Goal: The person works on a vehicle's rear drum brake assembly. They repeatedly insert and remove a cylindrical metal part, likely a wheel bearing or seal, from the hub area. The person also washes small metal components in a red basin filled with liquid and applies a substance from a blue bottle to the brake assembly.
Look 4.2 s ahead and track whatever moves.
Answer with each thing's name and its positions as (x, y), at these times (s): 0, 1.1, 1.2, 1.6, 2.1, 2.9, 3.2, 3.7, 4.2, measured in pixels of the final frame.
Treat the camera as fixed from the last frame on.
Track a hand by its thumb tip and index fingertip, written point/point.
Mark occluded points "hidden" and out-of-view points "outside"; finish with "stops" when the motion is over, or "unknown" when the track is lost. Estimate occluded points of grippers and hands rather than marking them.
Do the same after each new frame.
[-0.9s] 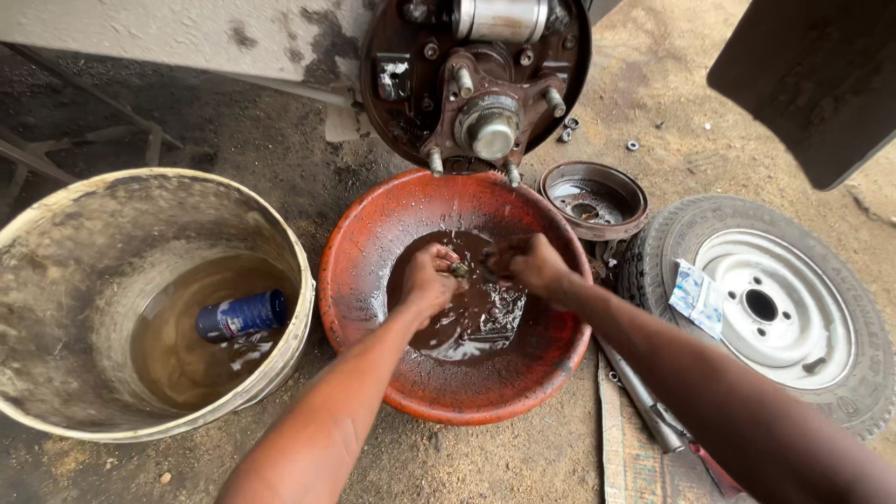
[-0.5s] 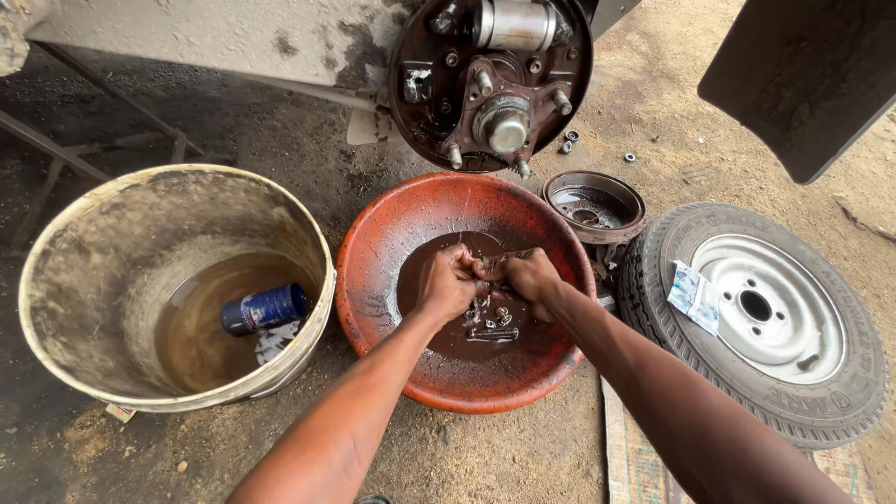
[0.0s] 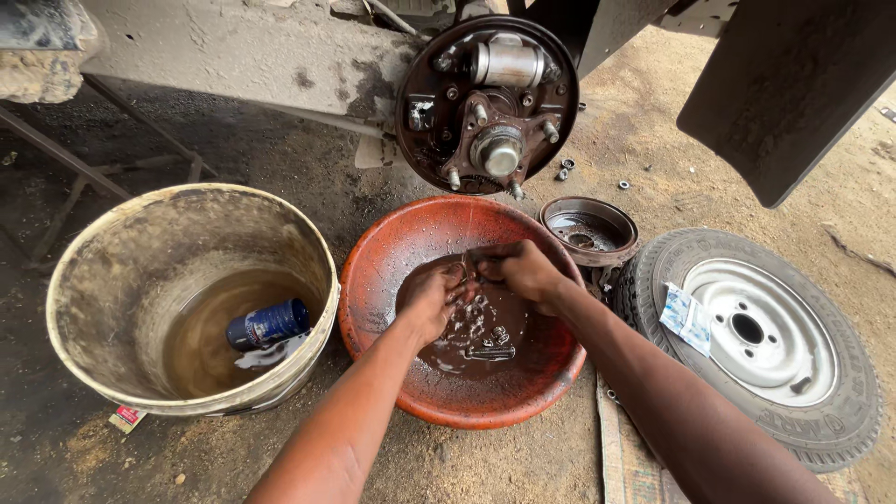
small cylindrical metal part: (465, 280) (433, 246) (431, 244) hidden hidden (446, 288) (438, 289) (438, 306) (442, 294)
left hand: (454, 268)/(465, 268) (413, 239)/(442, 239) (414, 232)/(439, 246) (438, 280)/(439, 290) (453, 287)/(424, 290) (439, 282)/(442, 279) (432, 291)/(437, 275) (438, 300)/(439, 294) (440, 297)/(442, 286)
right hand: (479, 263)/(475, 263) (474, 281)/(470, 266) (478, 279)/(478, 272) (495, 309)/(495, 306) (500, 337)/(497, 323) (457, 287)/(454, 275) (462, 280)/(458, 266) (437, 297)/(427, 283) (465, 303)/(435, 290)

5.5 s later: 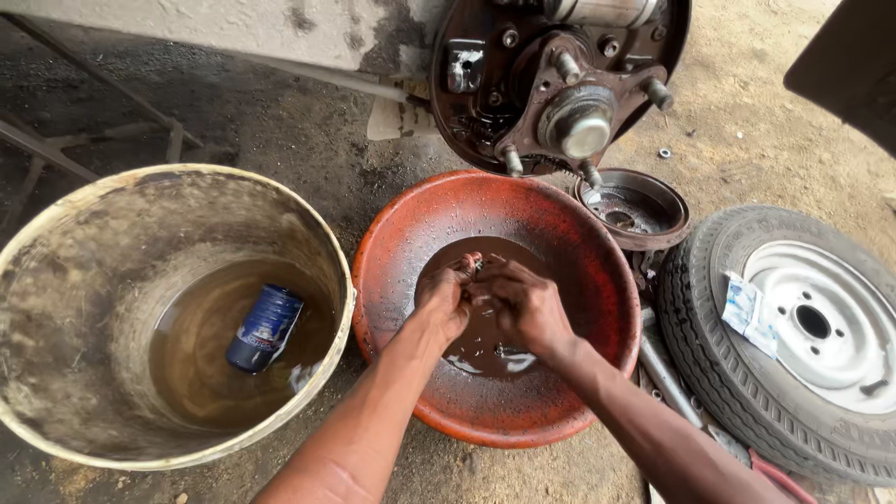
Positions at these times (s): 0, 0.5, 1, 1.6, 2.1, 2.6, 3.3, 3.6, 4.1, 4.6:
small cylindrical metal part: (470, 265) (472, 280) (463, 283) (465, 285) (460, 285) (473, 279) (478, 272) (480, 270) (463, 277) (468, 276)
left hand: (473, 278)/(480, 264) (464, 281)/(466, 271) (455, 278)/(456, 272) (457, 279)/(460, 280) (464, 270)/(464, 265) (463, 275)/(468, 272) (468, 268)/(476, 259) (468, 273)/(472, 261) (452, 278)/(456, 268) (459, 267)/(463, 264)
right hand: (515, 284)/(487, 274) (518, 274)/(506, 257) (496, 305)/(489, 297) (484, 293)/(470, 281) (503, 291)/(474, 276) (506, 274)/(480, 260) (502, 283)/(486, 271) (521, 271)/(505, 264) (499, 304)/(483, 293) (485, 300)/(464, 287)

